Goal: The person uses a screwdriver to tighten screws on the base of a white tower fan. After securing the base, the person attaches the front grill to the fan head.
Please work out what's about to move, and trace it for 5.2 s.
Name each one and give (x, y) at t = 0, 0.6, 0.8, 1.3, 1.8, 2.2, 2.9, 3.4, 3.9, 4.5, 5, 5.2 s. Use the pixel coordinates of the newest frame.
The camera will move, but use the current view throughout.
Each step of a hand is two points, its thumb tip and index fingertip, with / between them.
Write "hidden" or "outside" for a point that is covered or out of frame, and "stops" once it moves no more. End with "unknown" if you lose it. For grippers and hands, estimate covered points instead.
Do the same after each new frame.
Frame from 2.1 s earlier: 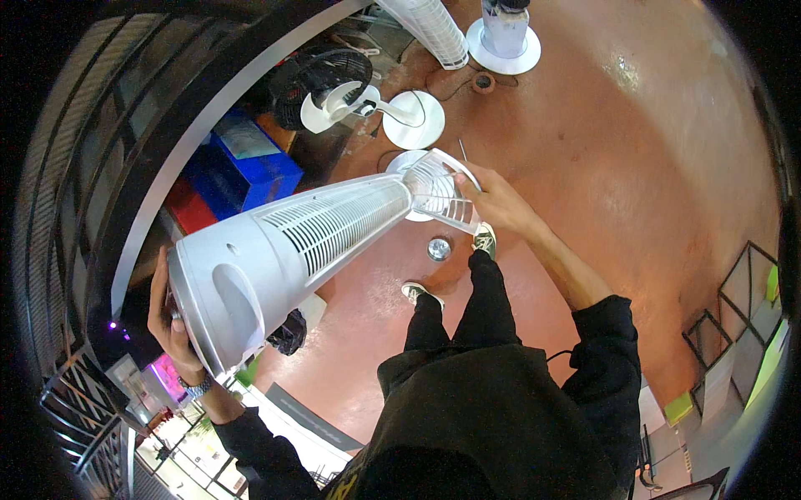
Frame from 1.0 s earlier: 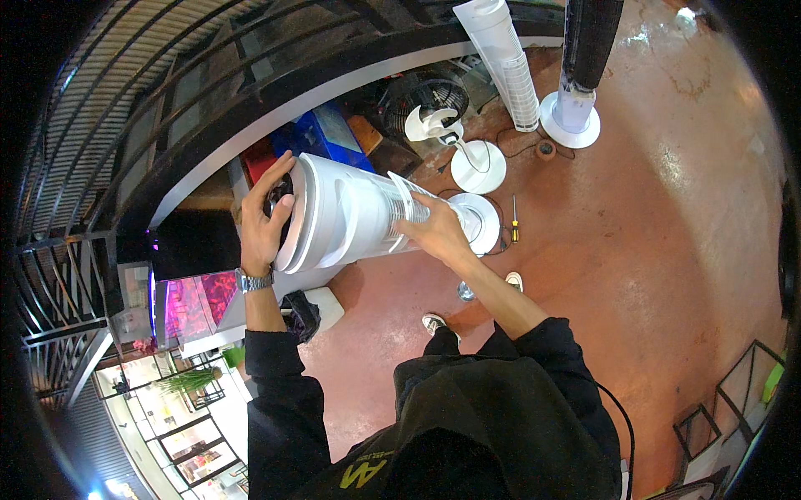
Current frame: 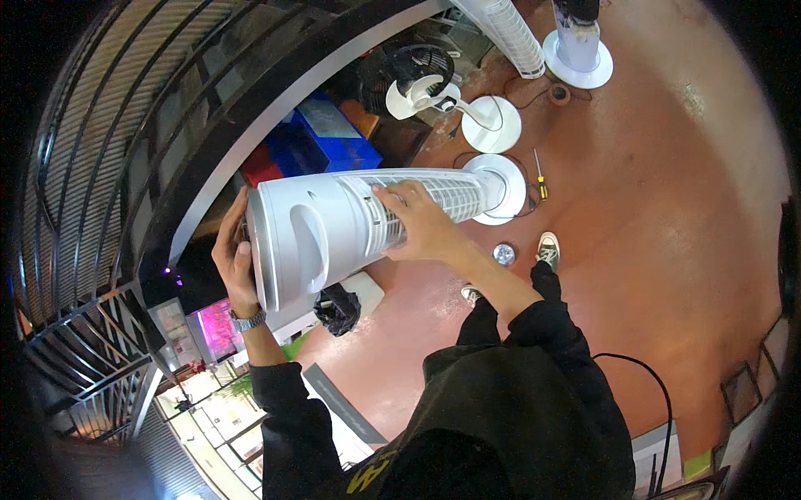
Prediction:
white tower fan: (369, 221) (355, 222) (354, 221) (352, 228) (350, 227) (352, 220) hidden hidden hidden hidden (360, 211) (405, 197)
white plastic fan grill: (432, 203) (435, 185) (429, 188) (426, 190) (421, 188) (419, 192) (378, 225) (382, 221) (380, 231) (376, 233) (406, 174) hidden
right hand: (387, 252)/(372, 192) (396, 244)/(371, 199) (389, 245)/(364, 196) (392, 244)/(369, 198) (388, 241)/(368, 196) (395, 220)/(391, 184) (460, 183)/(472, 186) (460, 184)/(473, 186) (463, 182)/(469, 186) (469, 189)/(476, 186) (497, 193)/(498, 185) (552, 216)/(553, 205)

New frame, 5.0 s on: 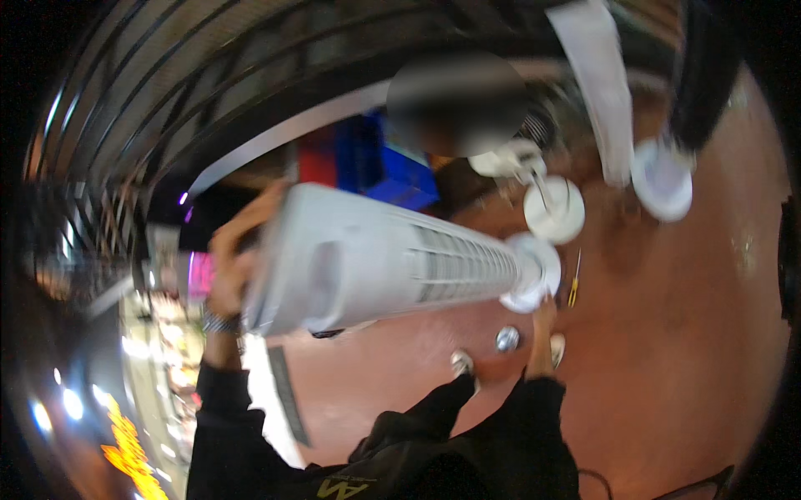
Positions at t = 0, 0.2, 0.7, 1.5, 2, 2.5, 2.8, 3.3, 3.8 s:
white tower fan: (394, 259) (443, 263) (529, 222) (529, 222) (529, 222) (549, 213) (526, 229) (512, 242) (517, 240)
orange-handled paintbrush: hidden (201, 288) (270, 249) (434, 373) (543, 332) (548, 291) (547, 294) (571, 305) (562, 322)
black power cord: (554, 312) (554, 312) (554, 312) (554, 312) (554, 312) (554, 312) (554, 312) (554, 312) (531, 312)
left hand: (273, 259)/(291, 206) (297, 268)/(295, 225) (301, 257)/(292, 254) (438, 393)/(436, 386) (518, 343)/(521, 334) (537, 311)/(540, 308) (512, 301)/(512, 300) (517, 315)/(514, 313) (513, 313)/(514, 313)
right hand: (531, 295)/(535, 287) (573, 338)/(578, 327) (596, 383)/(607, 379) (445, 396)/(459, 388) (554, 345)/(558, 341) (555, 285)/(564, 282) (570, 289)/(567, 287) (574, 301)/(576, 308) (566, 301)/(567, 301)

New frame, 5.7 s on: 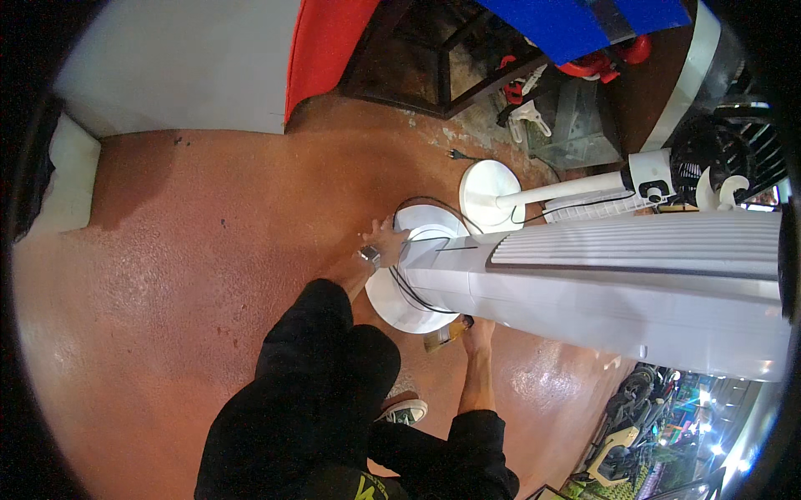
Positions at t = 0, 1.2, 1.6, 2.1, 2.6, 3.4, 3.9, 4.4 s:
white tower fan: (588, 275) (581, 293) (581, 293) (581, 293) (581, 293) (581, 293) (581, 293) (587, 290)
orange-handled paintbrush: (447, 334) (474, 362) (419, 382) (471, 233) (418, 228) (392, 266) (415, 345) (449, 347)
black power cord: (413, 295) (516, 352) (438, 340) (394, 309) (377, 320) (370, 314) (374, 305) (427, 300)
left hand: (401, 246)/(406, 234) (465, 394)/(464, 332) (465, 238)/(450, 214) (395, 223)/(389, 219) (394, 239)/(389, 235) (390, 234)/(387, 230) (388, 249)/(387, 244) (399, 283)/(398, 278)
right hand: (470, 307)/(472, 307) (522, 353)/(501, 336) (433, 386)/(426, 381) (453, 227)/(466, 230) (404, 235)/(410, 236) (393, 266)/(397, 262) (403, 345)/(405, 337) (453, 342)/(453, 346)

